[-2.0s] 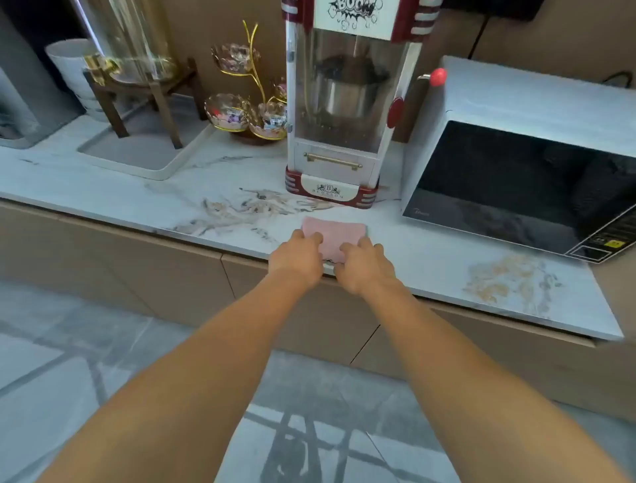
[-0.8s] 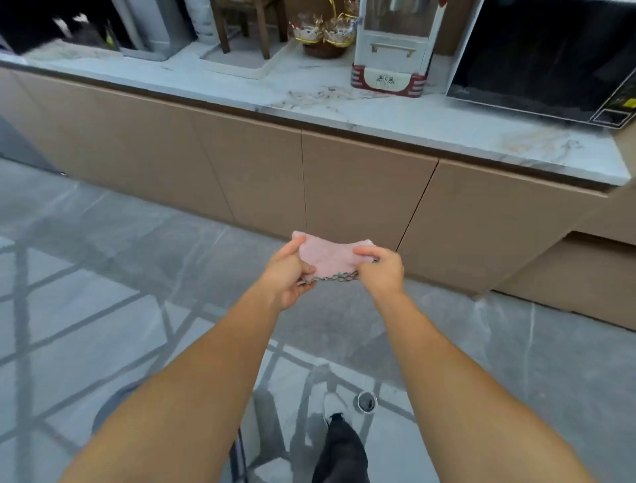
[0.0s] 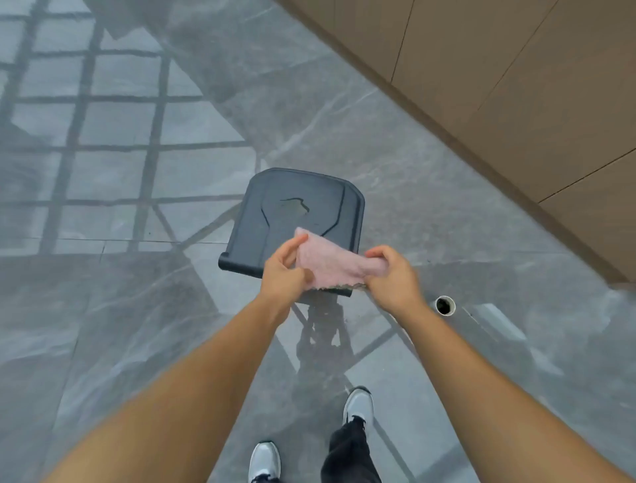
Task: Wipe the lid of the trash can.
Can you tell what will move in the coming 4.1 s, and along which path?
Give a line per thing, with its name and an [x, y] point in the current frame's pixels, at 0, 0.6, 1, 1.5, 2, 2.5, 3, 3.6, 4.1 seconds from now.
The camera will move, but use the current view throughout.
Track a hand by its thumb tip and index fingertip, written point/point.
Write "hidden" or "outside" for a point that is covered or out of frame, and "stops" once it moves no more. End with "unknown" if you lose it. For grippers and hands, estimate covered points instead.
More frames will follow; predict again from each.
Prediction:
pink and green rag: [333, 264] [307, 220] [283, 202] [329, 192] [318, 254] [275, 247] [262, 216] [274, 219] [328, 231]
left hand: [307, 282]/[311, 236] [254, 237]/[237, 223] [256, 244]/[238, 232] [255, 240]/[237, 229] [254, 241]/[237, 226] [218, 246]/[233, 250] [218, 245]/[229, 256] [243, 233]/[245, 225] [301, 241]/[283, 219]
right hand: [372, 277]/[363, 258] [281, 222]/[303, 204] [266, 217]/[270, 196] [299, 197]/[314, 177] [307, 262]/[306, 249] [250, 271]/[244, 250] [237, 216]/[249, 191] [253, 220]/[264, 196] [324, 230]/[345, 214]

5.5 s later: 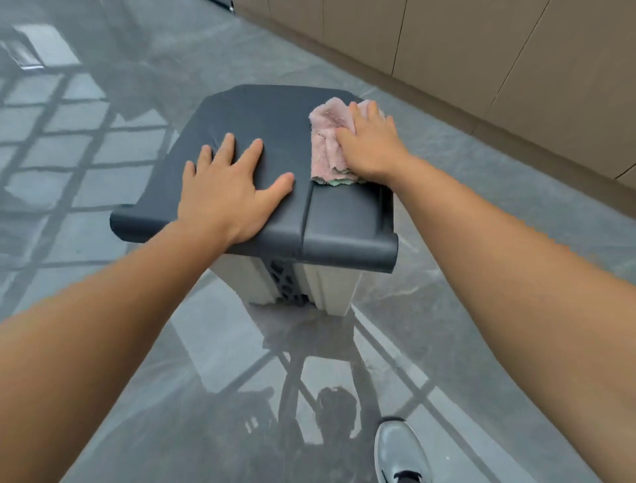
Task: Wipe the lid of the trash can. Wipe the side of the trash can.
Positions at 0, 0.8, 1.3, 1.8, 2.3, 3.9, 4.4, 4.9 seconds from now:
pink and green rag: [338, 139] [414, 223] [389, 185] [359, 243] [385, 194] hidden [366, 239] [364, 256]
white pedal trash can with dark gray lid: [273, 194] [316, 220] [328, 196] [326, 195] [323, 210] hidden [337, 207] [348, 226]
left hand: [290, 175]/[260, 143] [385, 141]/[363, 146] [402, 155]/[383, 116] [404, 150]/[381, 107] [423, 133]/[376, 134] unknown
right hand: [343, 130]/[351, 112] [429, 215]/[398, 207] [395, 188]/[400, 176] [357, 237]/[353, 232] [378, 189]/[359, 189] unknown

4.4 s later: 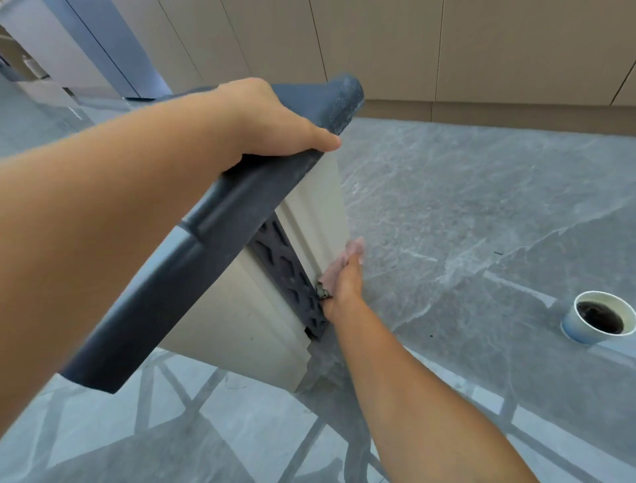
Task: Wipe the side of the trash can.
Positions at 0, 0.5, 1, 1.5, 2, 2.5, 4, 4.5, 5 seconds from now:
pink and green rag: [340, 265] [323, 289] [340, 263] [357, 332] [357, 277] [330, 259] [372, 187] hidden hidden
white pedal trash can with dark gray lid: [248, 234] [226, 255] [253, 239] [274, 231] [275, 232] [271, 229] [322, 182] hidden hidden
left hand: [353, 136]/[280, 117] [138, 309]/[163, 214] [357, 151]/[312, 132] [322, 116]/[296, 104] [321, 120]/[296, 101] [310, 120]/[289, 96] [301, 101]/[281, 74] unknown
right hand: [355, 248]/[338, 265] [346, 260]/[316, 258] [345, 203]/[326, 223] [367, 298]/[350, 315] [368, 265]/[357, 254] [328, 261]/[341, 221] [364, 195]/[369, 165] unknown

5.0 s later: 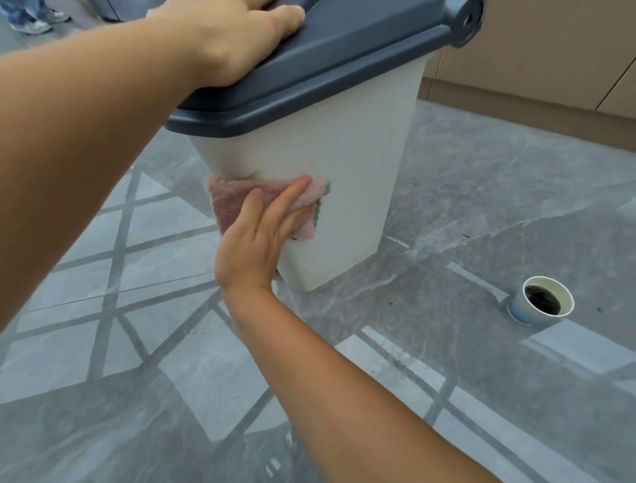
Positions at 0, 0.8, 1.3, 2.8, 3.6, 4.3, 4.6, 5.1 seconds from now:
pink and green rag: hidden [327, 162] [314, 157] [322, 261] [281, 174] [286, 184] [291, 182] [343, 159]
white pedal trash can with dark gray lid: hidden [241, 131] [241, 125] [227, 117] [210, 146] [220, 153] [217, 150] [234, 162]

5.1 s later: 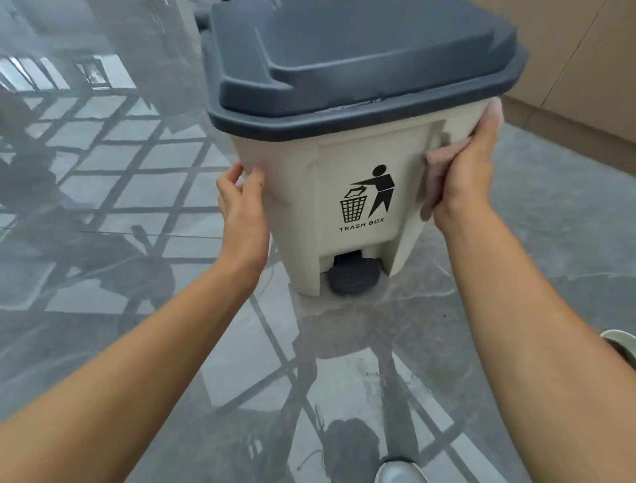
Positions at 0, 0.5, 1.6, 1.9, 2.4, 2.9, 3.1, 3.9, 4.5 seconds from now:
pink and green rag: [452, 159] [448, 161] [409, 187] [386, 247] [385, 248] [475, 124] [412, 221] [433, 222] [469, 224]
white pedal trash can with dark gray lid: [358, 139] [355, 154] [393, 124] [390, 120] [384, 127] [385, 126] [393, 128] [401, 130] [378, 127]
left hand: [250, 165]/[246, 163] [372, 220]/[331, 188] [478, 68]/[485, 9] [475, 71]/[485, 13] [476, 66]/[487, 12] [478, 63]/[488, 8] [479, 62]/[490, 8] [402, 166]/[415, 49] [486, 131]/[453, 42]
right hand: [488, 111]/[448, 134] [486, 133]/[467, 115] [447, 169]/[446, 156] [411, 245]/[399, 225] [411, 245]/[383, 226] [479, 124]/[470, 111] [440, 199]/[415, 208] [462, 204]/[436, 197] [512, 199]/[472, 183]

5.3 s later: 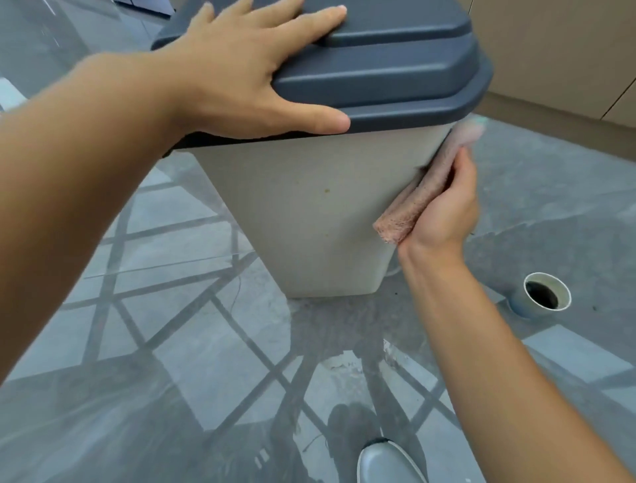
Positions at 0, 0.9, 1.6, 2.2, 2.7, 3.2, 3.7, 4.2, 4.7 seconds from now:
pink and green rag: [425, 187] [239, 168] [304, 146] [295, 137] [306, 85] [302, 169] [285, 250] [290, 183] [310, 193]
white pedal trash can with dark gray lid: [323, 144] [233, 123] [233, 120] [234, 114] [222, 112] [227, 115] [224, 113] [191, 120] [191, 148]
left hand: [345, 119]/[336, 15] [288, 51]/[257, 0] [278, 51]/[259, 4] [278, 51]/[258, 3] [271, 47]/[260, 5] [274, 46]/[261, 6] [270, 43]/[258, 4] [275, 46]/[268, 53] [242, 84]/[234, 53]
right hand: [456, 145]/[434, 137] [221, 182]/[253, 134] [310, 155]/[316, 141] [298, 143]/[302, 132] [311, 79]/[320, 66] [312, 153]/[301, 152] [307, 219]/[295, 229] [303, 153]/[282, 143] [323, 168]/[303, 163]

